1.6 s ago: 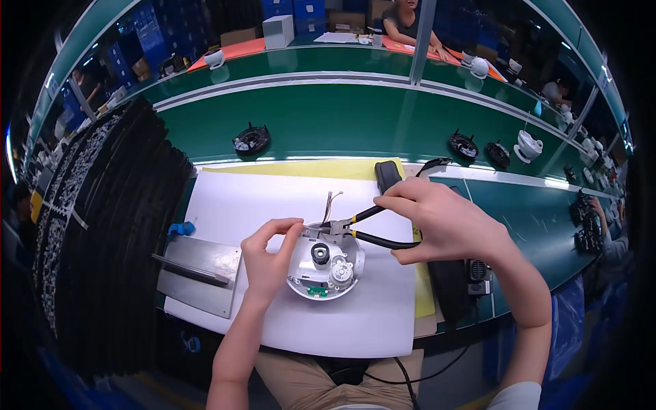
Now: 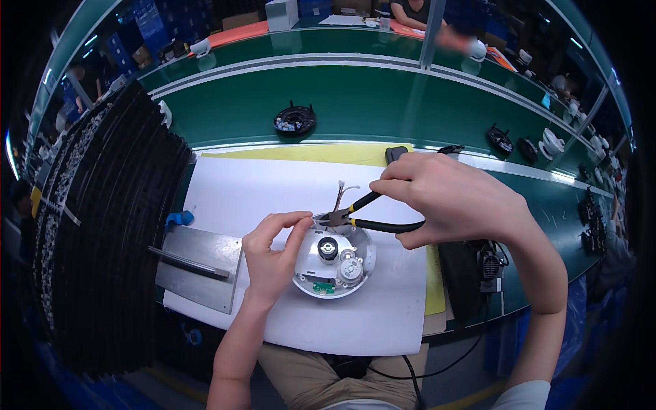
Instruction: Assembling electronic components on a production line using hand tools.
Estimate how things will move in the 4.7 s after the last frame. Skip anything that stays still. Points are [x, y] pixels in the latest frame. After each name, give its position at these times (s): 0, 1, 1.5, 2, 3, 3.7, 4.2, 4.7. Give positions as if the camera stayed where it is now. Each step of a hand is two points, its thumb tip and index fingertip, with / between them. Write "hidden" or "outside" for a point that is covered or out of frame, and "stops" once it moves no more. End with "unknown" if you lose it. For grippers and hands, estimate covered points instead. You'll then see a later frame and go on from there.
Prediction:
black and yellow cutting pliers: [356, 215] [351, 214] [350, 207] [400, 253] [389, 257] [368, 264] [351, 238] [297, 199]
white round camera housing: [332, 258] [332, 258] [332, 258] [332, 258] [309, 254] [296, 106] [329, 104] [329, 104]
right hand: [413, 232]/[388, 188] [409, 227]/[383, 189] [409, 229]/[387, 184] [431, 294]/[433, 237] [387, 301]/[397, 256] [370, 306]/[385, 263] [354, 287]/[378, 243] [305, 224]/[324, 198]

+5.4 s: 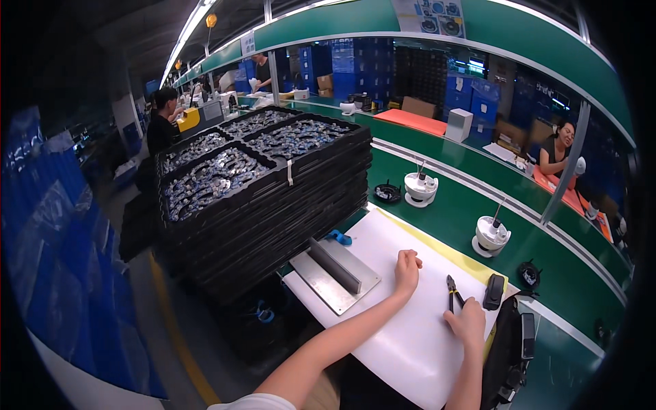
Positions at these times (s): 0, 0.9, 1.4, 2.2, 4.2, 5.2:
black and yellow cutting pliers: [453, 292] [461, 278] [485, 280] [485, 303] [457, 295] [480, 318]
white round camera housing: [420, 189] [429, 194] [444, 222] [427, 307] stops
left hand: [412, 251]/[415, 255] [419, 192]/[420, 198] [428, 226]/[433, 230] [425, 288]/[425, 279] [427, 285]/[428, 283] [342, 368]/[345, 368]
right hand: [448, 316]/[465, 310] [457, 295]/[468, 290] [481, 286]/[481, 283] [496, 323]/[511, 295] [464, 309]/[480, 288] [483, 336]/[499, 310]

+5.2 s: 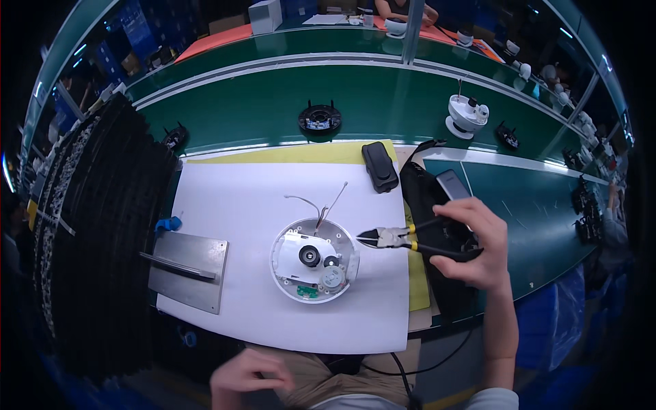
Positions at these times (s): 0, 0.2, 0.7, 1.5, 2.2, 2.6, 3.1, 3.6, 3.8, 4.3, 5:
black and yellow cutting pliers: [414, 238] [400, 263] [404, 295] [353, 289] [402, 265] [314, 167] [284, 189] [277, 195] [283, 190] [282, 183] [284, 172]
white round camera housing: [315, 260] [315, 260] [315, 260] [292, 104] [392, 83] stops
left hand: [286, 383]/[289, 379] [307, 341]/[305, 330] [279, 301]/[274, 275] [282, 110]/[276, 106] [298, 159]/[307, 162] [315, 200]/[311, 179] [305, 188]/[307, 185] [293, 184]/[293, 188] [297, 192]/[301, 185] [294, 194]/[303, 192] [290, 188]/[299, 179]
right hand: [435, 261]/[440, 211] [418, 287]/[426, 243] [409, 322]/[414, 276] [371, 309]/[379, 280] [411, 290]/[409, 253] [325, 186]/[317, 172] [299, 199]/[293, 198] [295, 207]/[290, 204] [301, 203]/[299, 197] [312, 196]/[311, 189] [280, 217]/[288, 193]

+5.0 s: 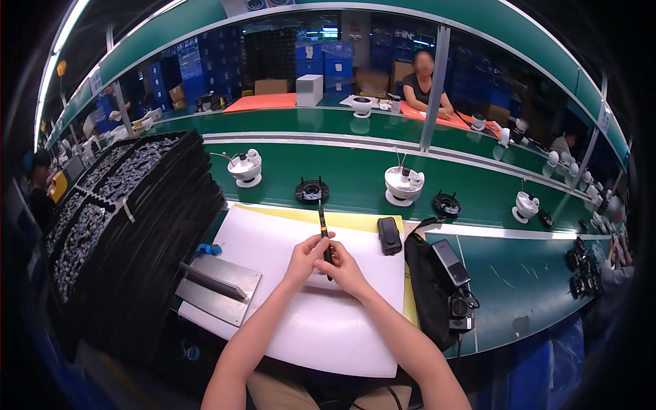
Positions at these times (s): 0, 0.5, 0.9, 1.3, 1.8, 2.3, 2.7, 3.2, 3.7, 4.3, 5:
black and yellow cutting pliers: [324, 230] [343, 218] [330, 228] [318, 233] [342, 220] [393, 203] [394, 233] [358, 240] [349, 274] [353, 264] [361, 263]
white round camera housing: [245, 167] [245, 167] [245, 167] [287, 164] [288, 174] [332, 264] [325, 269] [325, 269] [320, 283] stops
left hand: [327, 241]/[334, 237] [299, 224]/[307, 225] [280, 195]/[284, 204] [260, 169]/[254, 181] [267, 180]/[260, 181] [300, 265]/[303, 262] [303, 235]/[308, 239] [307, 237]/[309, 237] [325, 245]/[327, 244] stops
right hand: [316, 261]/[323, 247] [331, 241]/[335, 240] [324, 259]/[344, 241] [319, 264]/[338, 245] [327, 248]/[345, 238] [383, 227]/[383, 224] [403, 267]/[398, 254] [382, 265]/[382, 238] [369, 298]/[362, 280] [377, 288]/[375, 263] [381, 287]/[382, 264]

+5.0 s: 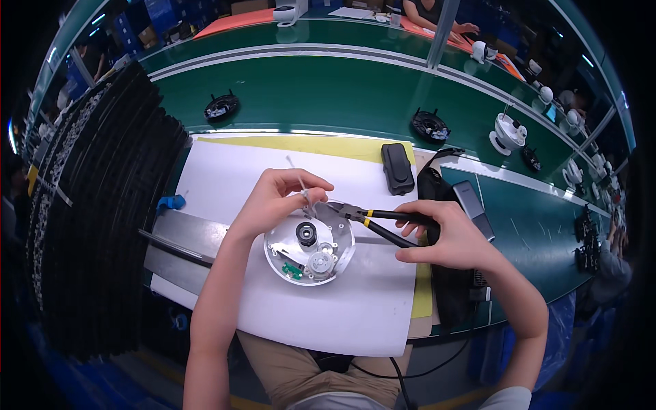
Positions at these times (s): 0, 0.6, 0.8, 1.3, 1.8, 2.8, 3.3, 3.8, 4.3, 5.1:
black and yellow cutting pliers: [370, 217] [367, 218] [361, 214] [357, 210] [356, 209] [383, 218] [292, 142] [265, 168] [254, 189] [346, 160]
white round camera housing: [310, 244] [308, 242] [308, 242] [306, 240] [305, 239] [271, 221] [271, 221] [252, 216] [248, 220] [242, 216]
left hand: [322, 195]/[324, 191] [330, 195]/[330, 200] [331, 193]/[327, 198] [329, 191]/[327, 197] [327, 189]/[330, 194] [257, 355]/[265, 352] [245, 324]/[244, 319] [263, 254]/[234, 206] [276, 255]/[241, 226] [240, 235]/[252, 217]
right hand: [400, 257]/[398, 217] [397, 259]/[397, 222] [392, 253]/[392, 215] [388, 245]/[385, 212] [386, 243]/[381, 213] [400, 259]/[401, 223] [299, 177]/[301, 167] [275, 209]/[282, 170] [277, 228]/[279, 184] [354, 196]/[325, 187]

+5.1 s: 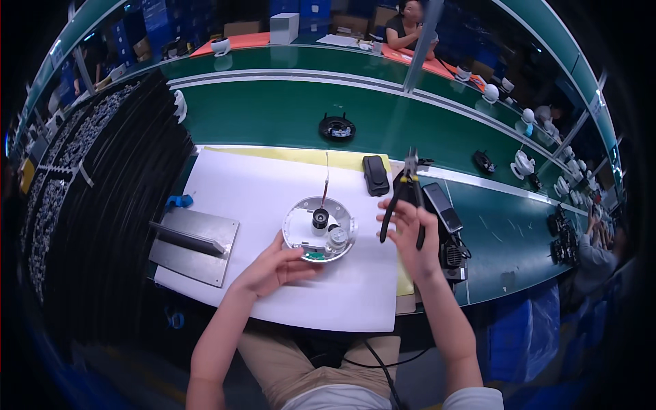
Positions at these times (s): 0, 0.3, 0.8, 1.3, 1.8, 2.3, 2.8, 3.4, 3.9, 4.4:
black and yellow cutting pliers: [409, 181] [377, 252] [326, 241] [354, 213] [274, 154] [268, 155] [264, 148] [247, 162] [250, 164] [275, 159]
white round camera housing: [320, 230] [313, 151] [290, 111] [314, 111] stops
left hand: [300, 250]/[300, 232] [294, 166]/[297, 160] [278, 114]/[283, 116] [283, 162]/[294, 165] [277, 170]/[306, 167] [288, 171]/[293, 167] [272, 172]/[266, 156] [260, 164]/[264, 154] [255, 159]/[270, 164] [224, 123]/[246, 133]
right hand: [420, 210]/[385, 204] [372, 286]/[368, 251] [324, 275]/[331, 247] [333, 251]/[342, 218] [285, 173]/[300, 163] [297, 168]/[292, 161] [277, 173]/[274, 161] [264, 190]/[272, 162] [260, 206]/[263, 174] [283, 169]/[270, 170]

